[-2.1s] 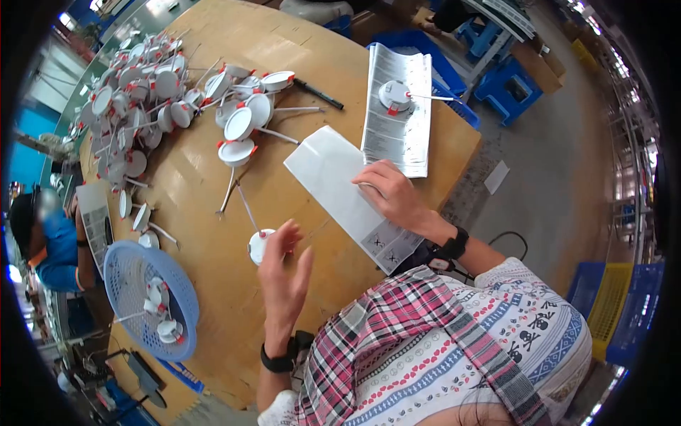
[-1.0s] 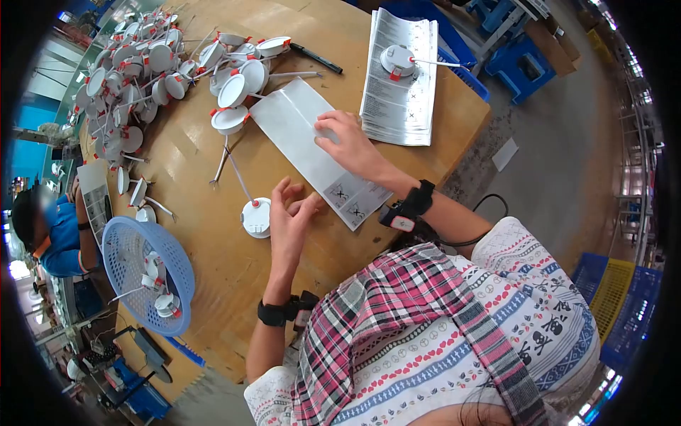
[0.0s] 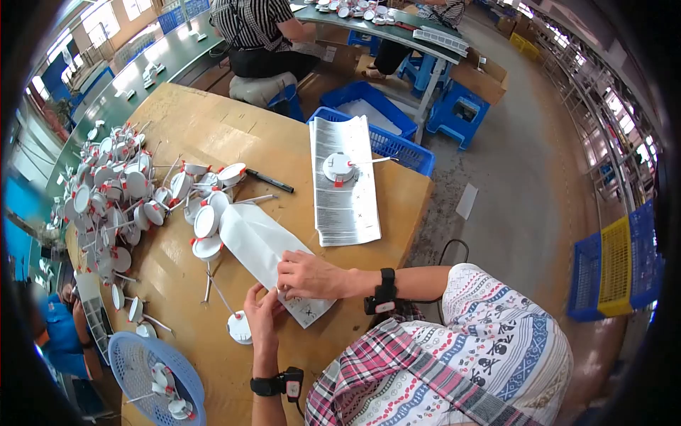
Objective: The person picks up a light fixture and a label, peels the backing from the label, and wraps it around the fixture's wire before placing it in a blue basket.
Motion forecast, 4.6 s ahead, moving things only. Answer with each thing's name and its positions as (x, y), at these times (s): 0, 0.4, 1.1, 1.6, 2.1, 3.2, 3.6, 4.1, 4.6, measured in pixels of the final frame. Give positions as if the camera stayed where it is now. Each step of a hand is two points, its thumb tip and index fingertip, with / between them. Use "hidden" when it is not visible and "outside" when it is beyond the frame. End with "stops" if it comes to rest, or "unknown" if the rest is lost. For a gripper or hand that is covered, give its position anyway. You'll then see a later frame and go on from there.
grey printed label: (298, 301) (295, 299) (298, 297) (296, 298) (299, 299) (296, 298) (296, 296) (331, 175) (268, 295)
white label backing sheet: (272, 259) (272, 258) (285, 247) (287, 239) (291, 239) (289, 234) (289, 232) (306, 238) (314, 246)
left hand: (272, 290)/(266, 283) (273, 290)/(265, 281) (275, 290)/(267, 279) (275, 290)/(266, 280) (277, 291)/(267, 280) (272, 292)/(259, 276) (274, 290)/(258, 274) (285, 294)/(259, 276) (269, 300)/(265, 303)
right hand: (291, 299)/(289, 289) (289, 297)/(289, 286) (289, 294)/(286, 285) (288, 293)/(286, 286) (290, 296)/(287, 289) (287, 294)/(284, 289) (291, 292)/(288, 288) (330, 160)/(325, 167) (260, 295)/(249, 281)

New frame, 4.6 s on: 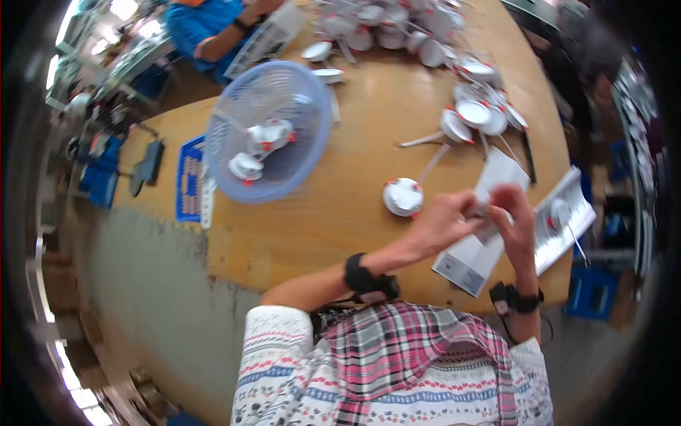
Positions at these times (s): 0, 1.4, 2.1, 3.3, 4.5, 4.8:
round white light fixture with red clips and wire: (403, 196) (403, 196) (403, 196) (403, 196) (421, 214) (429, 217)
grey printed label: (484, 218) (441, 180) (434, 173) (434, 169) (438, 174) (440, 179)
left hand: (486, 224)/(473, 218) (431, 171)/(432, 172) (422, 162)/(423, 163) (421, 159)/(423, 159) (425, 216)/(409, 174) (415, 199)/(404, 174)
right hand: (487, 213)/(493, 195) (454, 181)/(450, 172) (447, 174)/(453, 159) (447, 169)/(452, 158) (451, 150)/(447, 168) (446, 167)/(452, 169)

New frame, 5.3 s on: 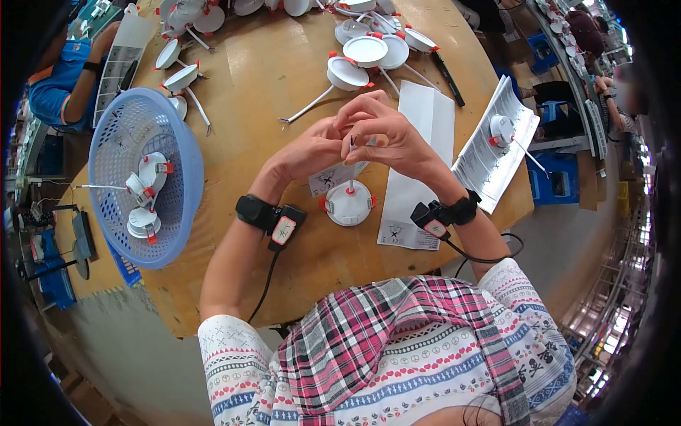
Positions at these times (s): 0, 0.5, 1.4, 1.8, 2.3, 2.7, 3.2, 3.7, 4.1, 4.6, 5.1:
grey printed label: (334, 176) (337, 155) (341, 143) (341, 142) (342, 142) (342, 141) (342, 140) (340, 139) (348, 137) (345, 138) (342, 142)
left hand: (356, 148)/(373, 124) (339, 140)/(337, 144) (325, 135)/(333, 136) (325, 134)/(334, 134) (324, 133)/(333, 135) (318, 127)/(331, 131) (332, 132)/(332, 137) (354, 190)/(333, 162) (354, 202)/(344, 173) stops
right hand: (348, 166)/(350, 156) (356, 154)/(364, 141) (358, 136)/(362, 132) (357, 134)/(362, 130) (357, 134)/(364, 129) (356, 133)/(363, 130) (358, 129)/(361, 126) (359, 128)/(355, 138) (370, 122)/(366, 143) (359, 135)/(363, 145) (355, 149)/(361, 156)

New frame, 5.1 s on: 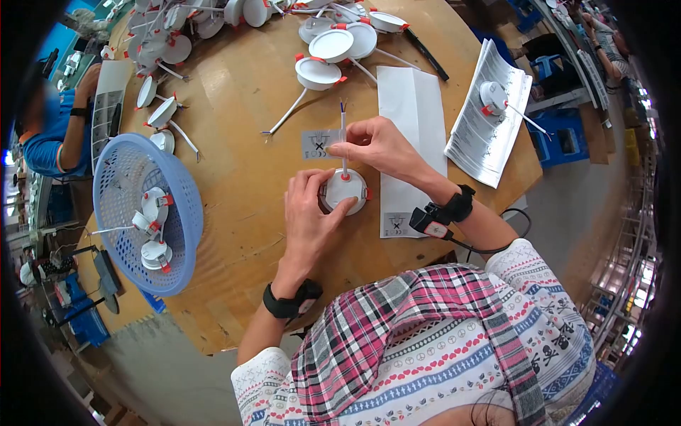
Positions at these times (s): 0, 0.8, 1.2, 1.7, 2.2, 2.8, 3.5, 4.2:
round white light fixture with red clips and wire: (344, 192) (343, 190) (345, 193) (349, 194) (291, 196) (295, 220) (305, 197) (354, 213)
grey printed label: (321, 145) (327, 137) (327, 140) (327, 140) (235, 146) (347, 163) (346, 140) (359, 149)
left hand: (351, 202)/(332, 175) (351, 203)/(331, 174) (352, 206)/(331, 175) (359, 213)/(335, 176) (313, 216)/(271, 179) (258, 217)/(310, 194) (264, 190)/(319, 175) (329, 205)/(354, 196)
right hand: (335, 149)/(345, 154) (339, 131)/(341, 142) (338, 124)/(349, 139) (340, 108)/(343, 135) (360, 89)/(344, 119) (340, 134)/(328, 146) (344, 124)/(337, 142) (355, 116)/(343, 141)

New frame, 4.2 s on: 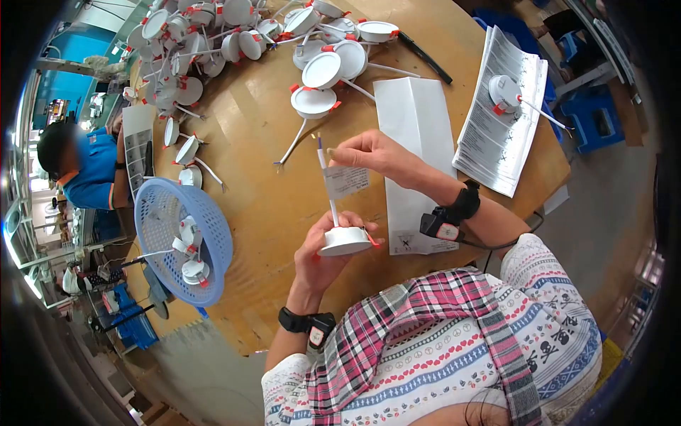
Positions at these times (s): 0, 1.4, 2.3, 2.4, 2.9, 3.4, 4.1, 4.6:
round white light fixture with red clips and wire: (345, 241) (343, 221) (333, 222) (332, 223) (342, 224) (349, 220) (354, 222) (347, 221)
grey printed label: (347, 180) (319, 161) (308, 176) (306, 174) (331, 167) (327, 169) (332, 172) (322, 173)
left hand: (319, 236)/(347, 224) (314, 215)/(333, 199) (306, 215)/(327, 199) (306, 217)/(326, 198) (322, 223)/(334, 199) (325, 223)/(339, 209) (330, 227)/(346, 213) (318, 224)/(338, 211)
right hand: (335, 151)/(334, 172) (328, 182)/(321, 180) (323, 186)/(321, 184) (325, 188)/(320, 180) (327, 188)/(329, 190) (330, 185)/(323, 186) (332, 178)/(323, 175) (329, 194)/(316, 179)

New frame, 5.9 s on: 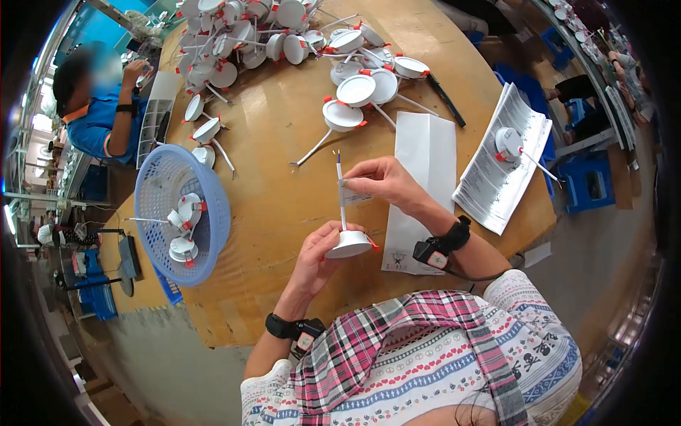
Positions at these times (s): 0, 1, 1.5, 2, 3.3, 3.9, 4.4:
round white light fixture with red clips and wire: (348, 244) (207, 220) stops
left hand: (336, 229)/(356, 228) (183, 234)/(157, 221) (294, 225)/(297, 208) (250, 138)/(260, 133) (259, 132)/(265, 129) (269, 136)/(275, 137) (270, 136)/(276, 136)
right hand: (351, 182)/(342, 182) (347, 179)/(341, 183) (346, 183)/(340, 187) (340, 193)/(332, 198) (312, 286)/(306, 285) (313, 325)/(303, 325) outside

